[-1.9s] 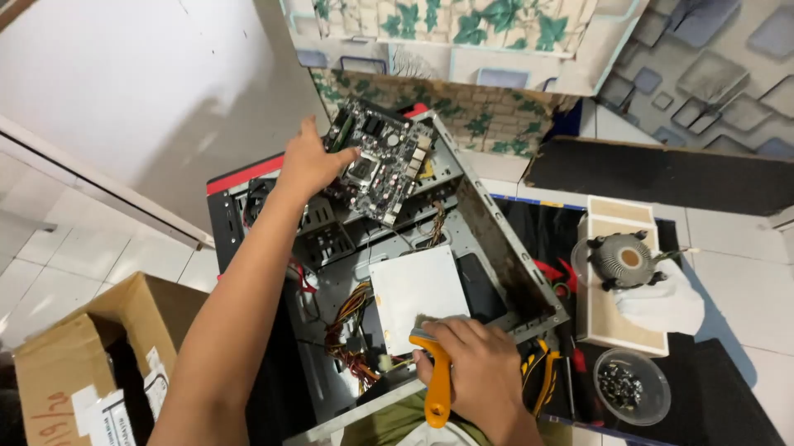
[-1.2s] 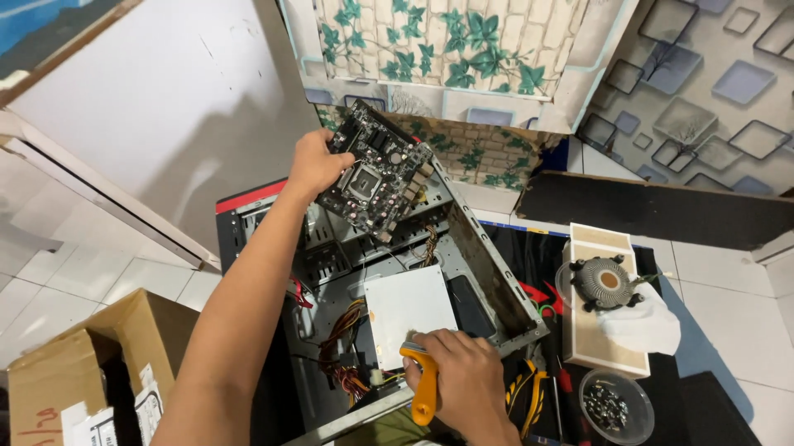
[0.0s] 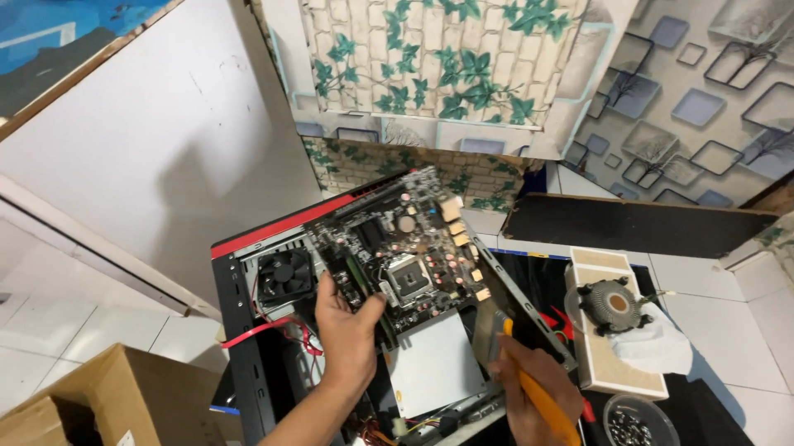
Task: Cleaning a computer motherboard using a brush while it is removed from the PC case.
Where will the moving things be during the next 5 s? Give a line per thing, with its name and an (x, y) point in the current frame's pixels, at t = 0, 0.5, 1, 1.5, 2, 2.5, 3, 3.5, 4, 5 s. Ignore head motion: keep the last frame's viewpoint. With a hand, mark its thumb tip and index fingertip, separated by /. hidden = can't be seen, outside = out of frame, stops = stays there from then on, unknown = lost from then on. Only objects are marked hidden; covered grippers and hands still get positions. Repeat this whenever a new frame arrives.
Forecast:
black motherboard: (398, 256) (402, 265) (355, 243) (419, 278) (443, 314) (443, 322) (440, 325) (439, 327) stops
orange-handled paintbrush: (515, 362) (488, 365) (459, 372) (414, 417) stops
green RAM stick: (367, 294) (369, 297) (325, 292) (384, 306) (400, 337) (400, 345) (399, 350) (398, 353) (398, 352) (400, 359)
left hand: (380, 292)/(353, 257) (385, 301)/(337, 269) (340, 288)/(314, 271) (398, 309)/(380, 281) (390, 289)/(375, 283) (396, 304)/(369, 279) (393, 302)/(364, 283) (390, 297)/(361, 284) (392, 297)/(360, 283) (386, 296)/(353, 285)
right hand: (504, 352)/(501, 339) (481, 369)/(482, 355) outside/(458, 362) (537, 339)/(538, 333) (495, 335)/(490, 332) (498, 333)/(493, 335) (495, 335)/(501, 321) (495, 336)/(500, 323) (498, 334)/(503, 323) (499, 336)/(493, 339)

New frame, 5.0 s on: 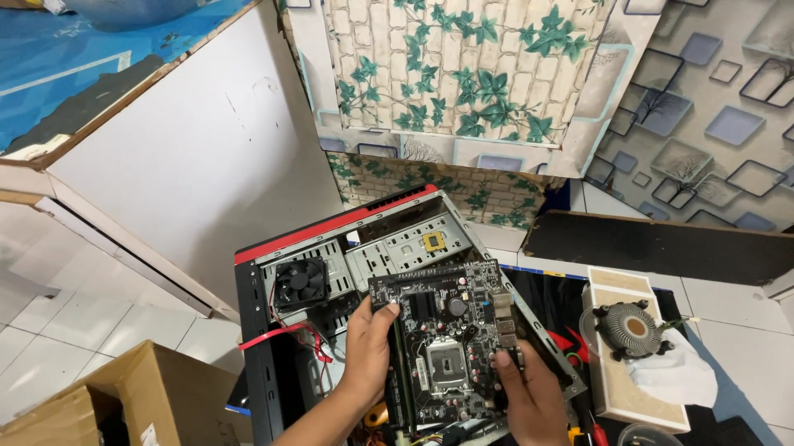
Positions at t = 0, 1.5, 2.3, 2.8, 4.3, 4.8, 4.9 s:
black motherboard: (445, 344) (496, 306) (488, 313) (482, 314) (460, 328) (437, 356) (436, 356)
green RAM stick: (404, 369) (447, 306) (437, 304) (432, 304) (386, 292) (394, 321) (394, 320)
left hand: (393, 306)/(363, 295) (442, 372)/(431, 286) (431, 325)/(417, 331) (427, 332)/(414, 351) (388, 306)/(393, 312) (398, 344)/(388, 332) (396, 349)/(389, 340)
right hand: (504, 352)/(499, 355) (549, 338)/(539, 333) (531, 346)/(524, 354) (525, 350)/(528, 347) (511, 339)/(516, 326) (484, 342)/(492, 331) (481, 345)/(486, 332)

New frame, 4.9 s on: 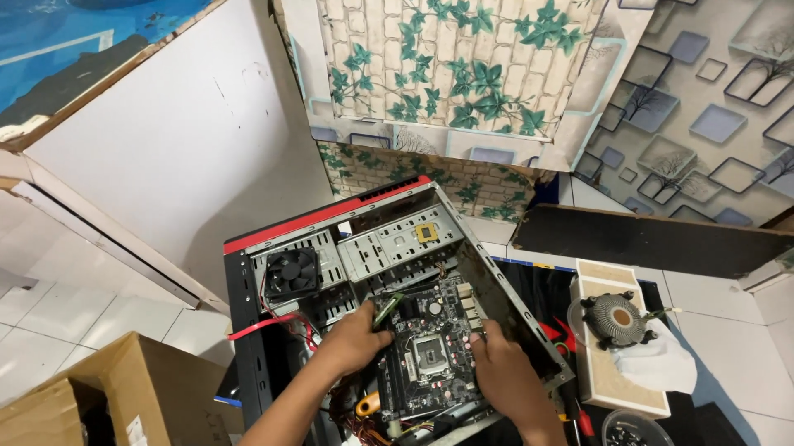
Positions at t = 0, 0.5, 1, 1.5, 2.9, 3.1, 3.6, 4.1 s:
green RAM stick: (387, 311) (388, 318) (388, 319) (379, 302) (378, 284) (386, 281) (377, 275) (387, 278)
left hand: (389, 340)/(381, 331) (390, 347)/(375, 329) (398, 345)/(376, 315) (392, 301)/(367, 311) (382, 297)/(369, 296) (394, 290)/(384, 310) (380, 289)/(370, 291) (389, 291)/(378, 290)
right hand: (474, 336)/(478, 323) (473, 346)/(478, 353) (465, 344)/(480, 345) (504, 356)/(507, 338) outside outside outside outside

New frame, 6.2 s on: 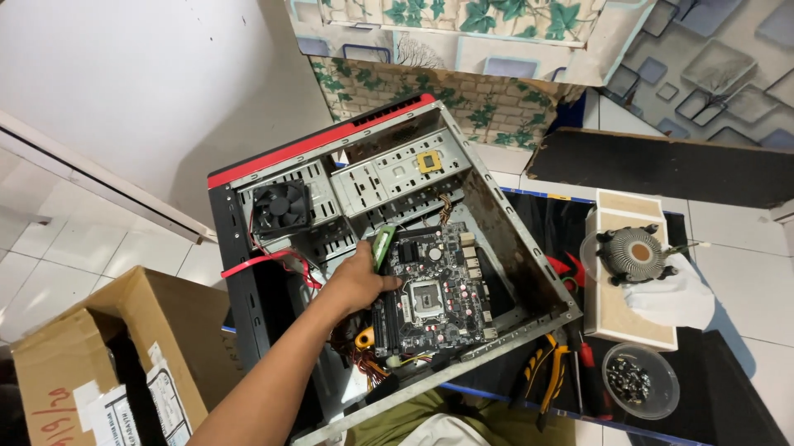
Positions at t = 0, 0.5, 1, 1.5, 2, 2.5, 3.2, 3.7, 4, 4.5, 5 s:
black motherboard: (431, 291) (428, 281) (422, 273) (377, 220) (346, 206) (326, 200) (298, 192) (457, 256) (446, 239) (417, 228) (415, 232)
orange-handled paintbrush: (365, 337) (365, 337) (365, 337) (365, 337) (410, 318) (418, 314) (420, 284) (696, 333) (590, 304) (488, 269) (529, 304)
green RAM stick: (382, 245) (370, 229) (359, 218) (276, 210) (254, 219) (240, 226) (200, 220) (346, 218) (350, 229) (321, 233) (309, 225)
left hand: (403, 286)/(373, 263) (401, 267)/(381, 248) (389, 249)/(368, 240) (325, 215)/(292, 202) (301, 209)/(275, 222) (285, 209)/(262, 225) (249, 201)/(227, 218) (406, 236)/(374, 230) (406, 235)/(377, 235) (375, 231)/(347, 234) (366, 226)/(337, 229)

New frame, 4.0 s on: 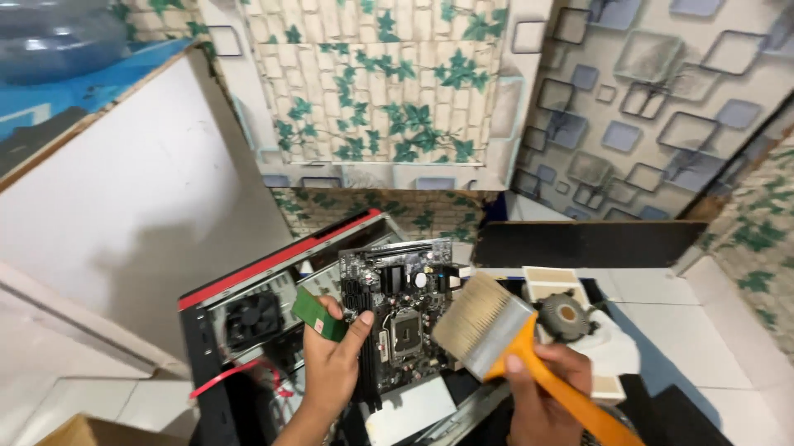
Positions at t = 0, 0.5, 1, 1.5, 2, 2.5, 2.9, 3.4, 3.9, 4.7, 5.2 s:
black motherboard: (399, 316) (370, 310) (369, 314) (376, 320) (373, 319) (371, 318) (381, 318) (389, 328) (396, 338) (390, 336) (385, 343)
orange-handled paintbrush: (519, 349) (429, 331) (468, 358) (456, 376) (488, 366) (489, 372) (552, 354) (491, 366) (499, 360) (535, 408) (477, 396)
green RAM stick: (319, 316) (294, 324) (283, 319) (283, 320) (280, 318) (276, 319) (276, 312) (292, 314) (315, 318) (310, 325) (309, 325)
left hand: (365, 314)/(342, 318) (340, 315)/(316, 322) (332, 312)/(308, 319) (335, 315)/(308, 322) (332, 315)/(305, 323) (329, 314)/(303, 321) (326, 315)/(305, 319) (337, 317)/(327, 313) (353, 345)/(344, 352) (349, 343)/(336, 348) (352, 345)/(345, 347)
right hand: (518, 358)/(541, 353) (421, 346)/(421, 334) (468, 379)/(470, 365) (453, 394)/(450, 383) (481, 387)/(482, 374) (487, 382)/(488, 377) (570, 379)/(577, 366) (481, 376)/(491, 376) (499, 371)/(506, 375) (510, 430)/(567, 409) (458, 419)/(477, 410)

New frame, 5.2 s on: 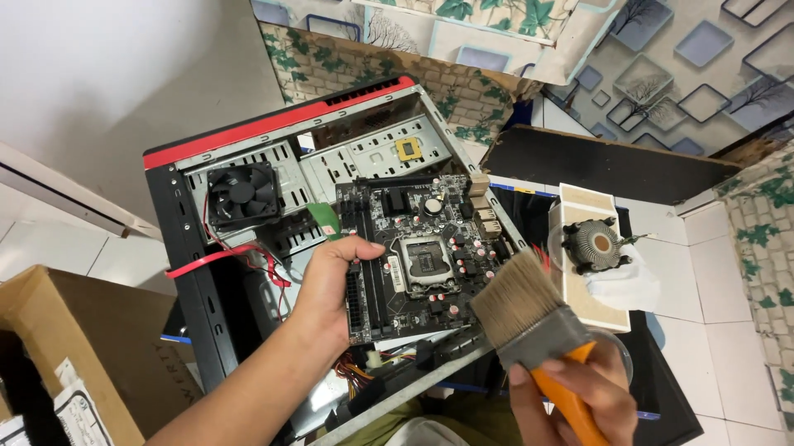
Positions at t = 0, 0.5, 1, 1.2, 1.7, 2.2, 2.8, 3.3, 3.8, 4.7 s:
black motherboard: (421, 258) (424, 263) (416, 256) (412, 254) (403, 251) (409, 253) stops
orange-handled paintbrush: (555, 353) (614, 372) (598, 357) (558, 351) (540, 338) (548, 326) (558, 342) (607, 327) (625, 335) (567, 340)
green RAM stick: (325, 221) (330, 220) (320, 215) (317, 212) (311, 209) (318, 209) stops
left hand: (379, 254)/(369, 254) (382, 258)/(373, 262) (375, 256)/(352, 237) (371, 255)/(355, 238) (365, 249)/(352, 231) (371, 254)/(337, 230) (375, 255)/(364, 236) (374, 257)/(369, 237) (367, 255)/(360, 255) (369, 260)/(326, 227)
right hand: (514, 367)/(552, 368) (576, 369)/(654, 385) (550, 359)/(623, 368) (527, 362)/(567, 345) (517, 340)/(543, 321) (524, 334)/(547, 321) (533, 342)/(557, 324) (594, 341)/(662, 316) (572, 340)/(601, 302) (520, 321)/(543, 315)

